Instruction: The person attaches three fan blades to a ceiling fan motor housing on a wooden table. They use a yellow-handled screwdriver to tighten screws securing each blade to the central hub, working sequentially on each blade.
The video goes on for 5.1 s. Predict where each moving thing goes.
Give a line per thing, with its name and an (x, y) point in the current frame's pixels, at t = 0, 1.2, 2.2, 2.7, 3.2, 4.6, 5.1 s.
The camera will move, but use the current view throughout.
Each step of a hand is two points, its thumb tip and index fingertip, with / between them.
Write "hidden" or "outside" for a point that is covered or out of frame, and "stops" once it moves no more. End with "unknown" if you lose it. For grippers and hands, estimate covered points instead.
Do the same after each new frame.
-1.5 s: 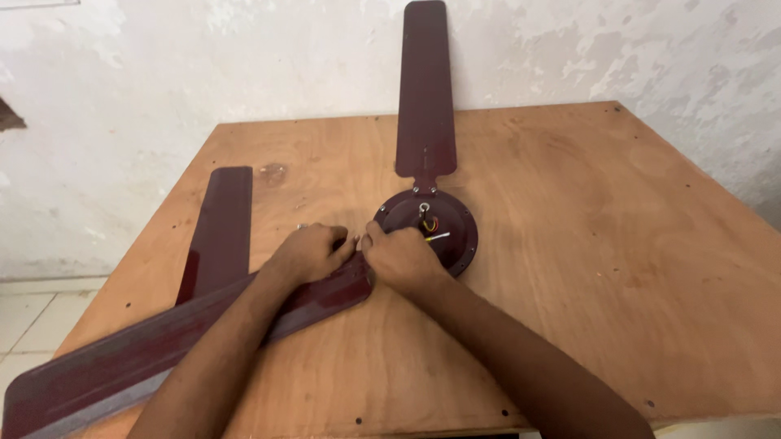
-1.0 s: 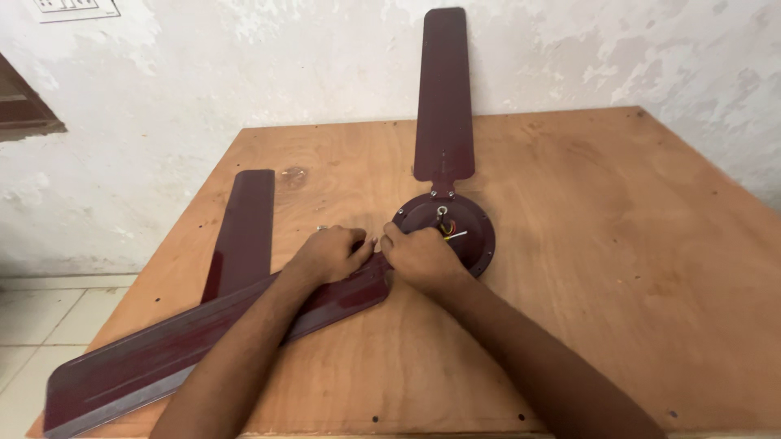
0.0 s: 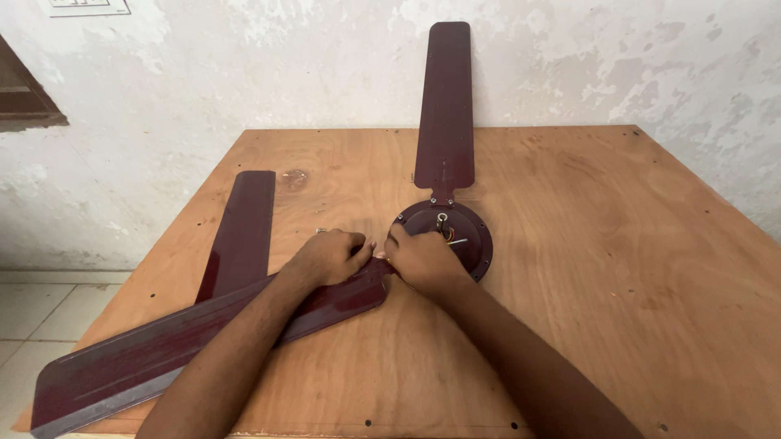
yellow-handled screwdriver: (448, 244) (400, 261) (399, 255) (400, 251) (399, 256) (395, 260) (392, 260)
left hand: (371, 246)/(357, 256) (373, 256)/(364, 247) (371, 247)/(383, 225) (359, 243)/(354, 232) (358, 247)/(343, 252) stops
right hand: (391, 260)/(395, 250) (389, 257)/(388, 247) (377, 257)/(375, 239) (397, 252)/(385, 236) (400, 254)/(391, 243) (399, 259)/(393, 250) (398, 257)/(396, 249)

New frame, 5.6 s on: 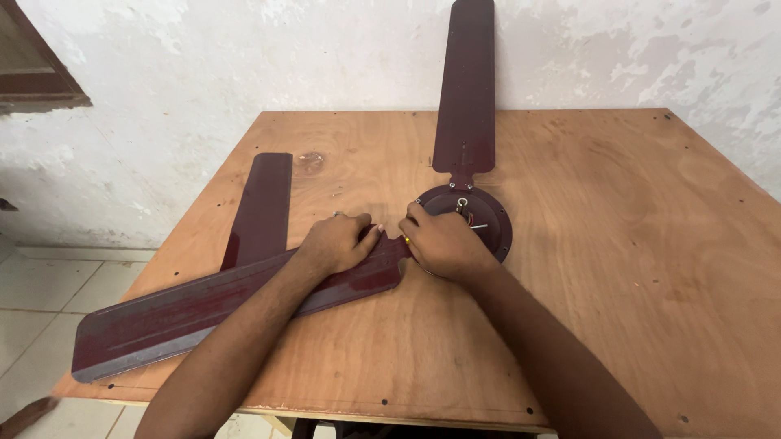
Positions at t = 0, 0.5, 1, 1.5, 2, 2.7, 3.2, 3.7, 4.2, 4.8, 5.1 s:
yellow-handled screwdriver: (409, 240) (408, 240) (475, 231) (411, 210) (410, 213) (401, 212) (396, 211) (407, 209) stops
left hand: (379, 229)/(362, 235) (379, 229)/(362, 237) (379, 230)/(364, 235) (380, 231)/(363, 230) (388, 230)/(391, 219) (402, 232)/(400, 219) (401, 230)/(405, 220) (405, 233)/(407, 222) (400, 231)/(404, 218) stops
right hand: (412, 243)/(413, 234) (418, 244)/(412, 231) (413, 241)/(416, 232) (405, 218)/(403, 198) (410, 213)/(406, 190) (404, 219)/(396, 191) (401, 219)/(392, 191) (403, 214)/(406, 192) (404, 216)/(400, 191) (402, 219)/(387, 191) (405, 211)/(394, 189)

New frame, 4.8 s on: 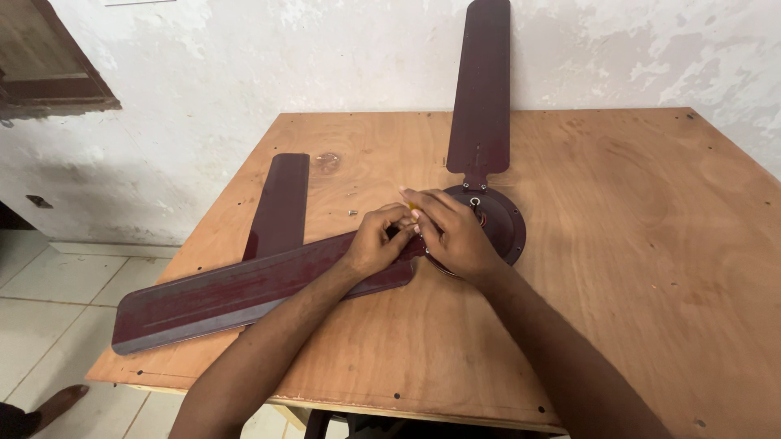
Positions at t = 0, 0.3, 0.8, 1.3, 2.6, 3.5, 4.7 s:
maroon fan blade: (266, 288) (266, 288) (266, 288) (266, 288) (266, 288) (266, 288) (262, 271)
yellow-handled screwdriver: (415, 210) (419, 208) (419, 205) (425, 206) (481, 184) (486, 187) (492, 194)
left hand: (414, 230)/(418, 220) (418, 230)/(419, 215) (415, 226)/(417, 215) (410, 220)/(413, 207) (351, 235)/(345, 223) (334, 197)/(339, 195) (365, 208)/(363, 203)
right hand: (417, 218)/(403, 190) (421, 210)/(410, 188) (423, 209)/(413, 185) (431, 205)/(426, 184) (483, 198)/(476, 168) (482, 182)/(479, 178) (465, 205)/(475, 214)

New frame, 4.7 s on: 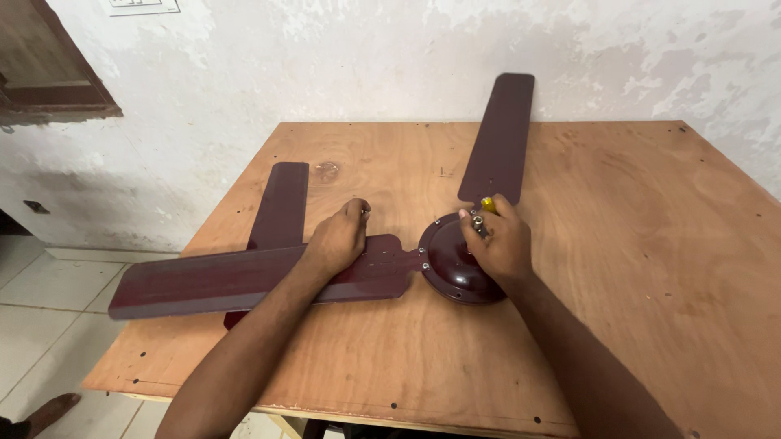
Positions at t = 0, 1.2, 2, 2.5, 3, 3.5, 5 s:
maroon ceiling fan motor housing: (469, 256) (466, 286) (445, 279) (442, 280) (438, 269) (452, 243) (466, 235)
maroon fan blade: (261, 278) (313, 234) (389, 183) (391, 175) (416, 140) (461, 92) (481, 98)
maroon fan blade: (276, 227) (276, 227) (276, 227) (276, 227) (279, 235) (283, 233) (354, 223)
yellow-handled screwdriver: (488, 205) (464, 224) (457, 223) (449, 222) (456, 217) (466, 202) (435, 260)
left hand: (363, 217)/(361, 212) (309, 187)/(312, 186) (253, 200)/(264, 217) (251, 351)/(226, 332) (258, 341)/(245, 316) (258, 338)/(255, 317) (370, 269)/(369, 203)
right hand: (462, 215)/(471, 224) (446, 248)/(464, 256) (431, 252)/(455, 254) (427, 248)/(448, 252) (430, 234)/(451, 246) (442, 212)/(459, 219) (427, 262)/(411, 255)

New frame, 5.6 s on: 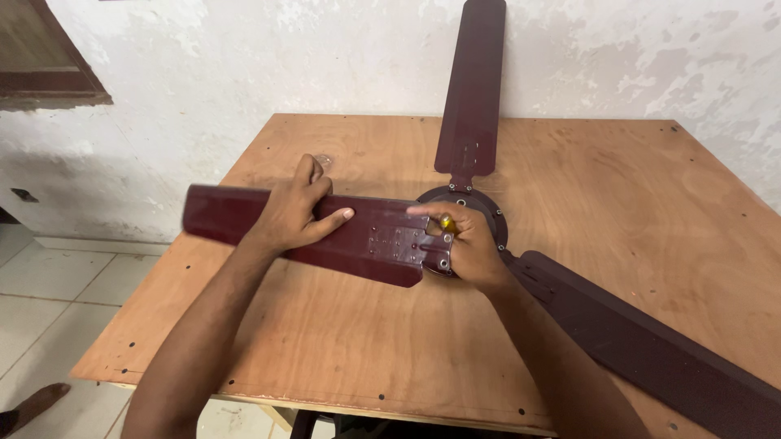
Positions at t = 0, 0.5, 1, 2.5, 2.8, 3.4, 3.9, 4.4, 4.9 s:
maroon fan blade: (307, 232) (268, 259) (258, 279) (250, 303) (253, 299) (254, 301) (251, 288) stops
yellow-handled screwdriver: (448, 224) (441, 234) (430, 248) (364, 257) (376, 267) (423, 243) (422, 250) (415, 258) (423, 251)
left hand: (348, 216)/(320, 204) (331, 230)/(304, 233) (328, 246)/(303, 249) (364, 277)/(372, 223) (379, 279)/(377, 218) (400, 309)/(402, 284) (396, 273)/(388, 252) (396, 250)/(377, 217) (363, 253)/(335, 243)
right hand: (421, 231)/(411, 215) (426, 230)/(423, 221) (423, 248)/(422, 239) (361, 258)/(356, 244) (379, 263)/(379, 252) (425, 244)/(416, 223) (419, 248)/(411, 233) (408, 252)/(412, 243) (419, 247)/(409, 239)

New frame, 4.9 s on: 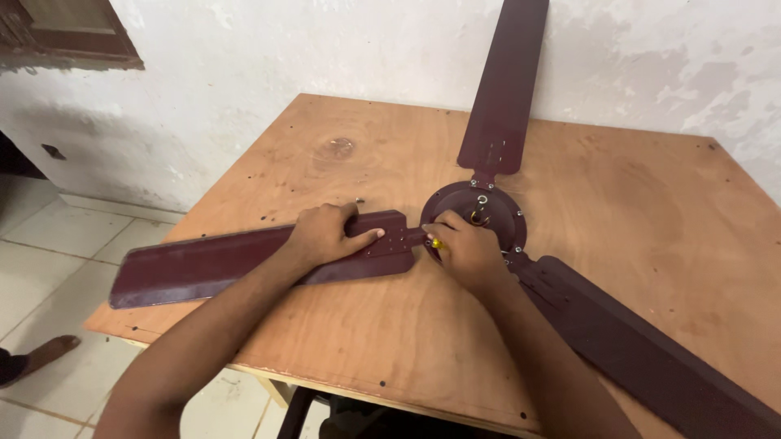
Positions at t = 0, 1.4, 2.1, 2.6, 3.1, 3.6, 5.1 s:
yellow-handled screwdriver: (437, 244) (432, 248) (413, 259) (412, 258) (423, 260) stops
right hand: (434, 239)/(425, 229) (430, 246)/(429, 238) (421, 248)/(421, 242) (428, 254)/(428, 246) (418, 258)/(421, 247) (417, 251)/(424, 243) (417, 260)/(419, 242)

